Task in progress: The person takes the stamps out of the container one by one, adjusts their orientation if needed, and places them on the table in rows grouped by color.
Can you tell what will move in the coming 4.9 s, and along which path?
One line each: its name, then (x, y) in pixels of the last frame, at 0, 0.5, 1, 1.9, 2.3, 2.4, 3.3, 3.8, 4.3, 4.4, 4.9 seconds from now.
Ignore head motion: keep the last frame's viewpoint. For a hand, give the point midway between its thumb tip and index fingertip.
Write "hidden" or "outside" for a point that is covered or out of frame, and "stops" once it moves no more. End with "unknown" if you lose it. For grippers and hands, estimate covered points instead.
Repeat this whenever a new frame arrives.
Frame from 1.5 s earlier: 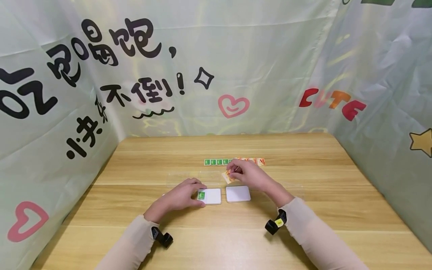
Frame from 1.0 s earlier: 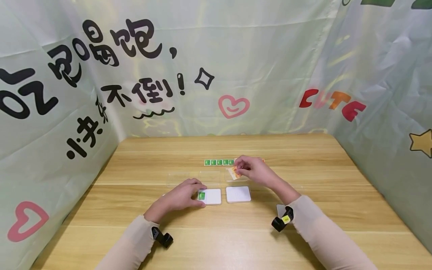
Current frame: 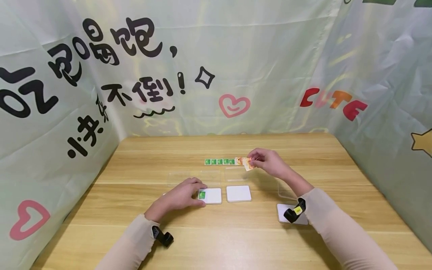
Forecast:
orange and cream stamp: (248, 164) (255, 161) (261, 159) (267, 157) (268, 158) stops
right hand: (253, 161) (259, 158) (265, 156) (273, 154) (274, 155) (274, 155) (275, 157) stops

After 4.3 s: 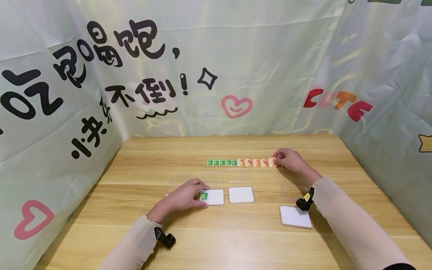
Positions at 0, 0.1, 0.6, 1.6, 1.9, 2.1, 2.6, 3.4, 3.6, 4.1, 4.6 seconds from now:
right hand: (278, 160) (278, 160) (278, 161) (277, 159) (273, 158) (270, 158) (264, 161) (252, 167) (249, 169) (240, 176) (232, 183)

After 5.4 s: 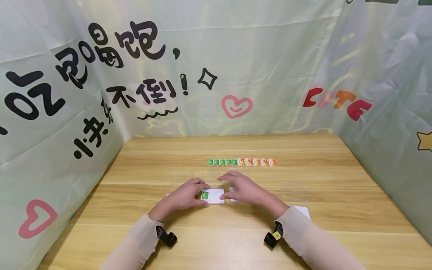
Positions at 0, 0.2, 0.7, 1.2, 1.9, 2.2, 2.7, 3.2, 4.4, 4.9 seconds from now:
right hand: (222, 189) (220, 192) (218, 194) (218, 198) stops

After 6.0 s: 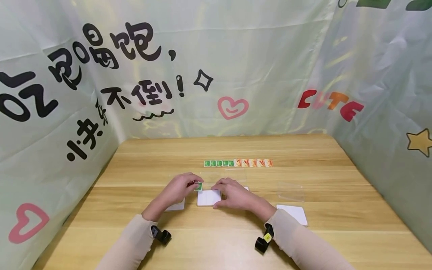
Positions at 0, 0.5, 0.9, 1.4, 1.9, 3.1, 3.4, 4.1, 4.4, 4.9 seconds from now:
green stamp: (199, 187) (197, 178) (197, 171) (198, 166) (199, 164) stops
left hand: (204, 185) (203, 175) (202, 169) (202, 164) (204, 162) stops

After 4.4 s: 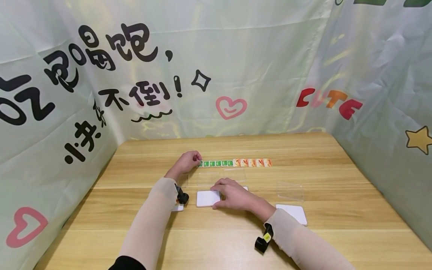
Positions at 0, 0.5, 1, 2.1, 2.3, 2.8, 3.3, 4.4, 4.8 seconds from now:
left hand: (204, 162) (204, 163) (205, 162) (200, 164) (200, 164) (194, 168) (188, 174) (177, 194) (175, 198)

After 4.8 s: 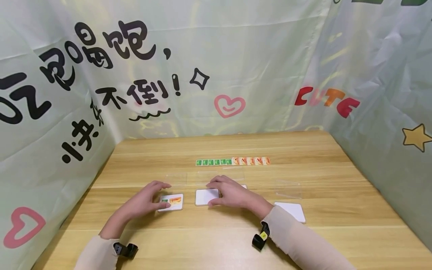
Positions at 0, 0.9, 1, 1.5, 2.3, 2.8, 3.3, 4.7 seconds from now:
right hand: (210, 197) (188, 197) (187, 198) (179, 200) stops

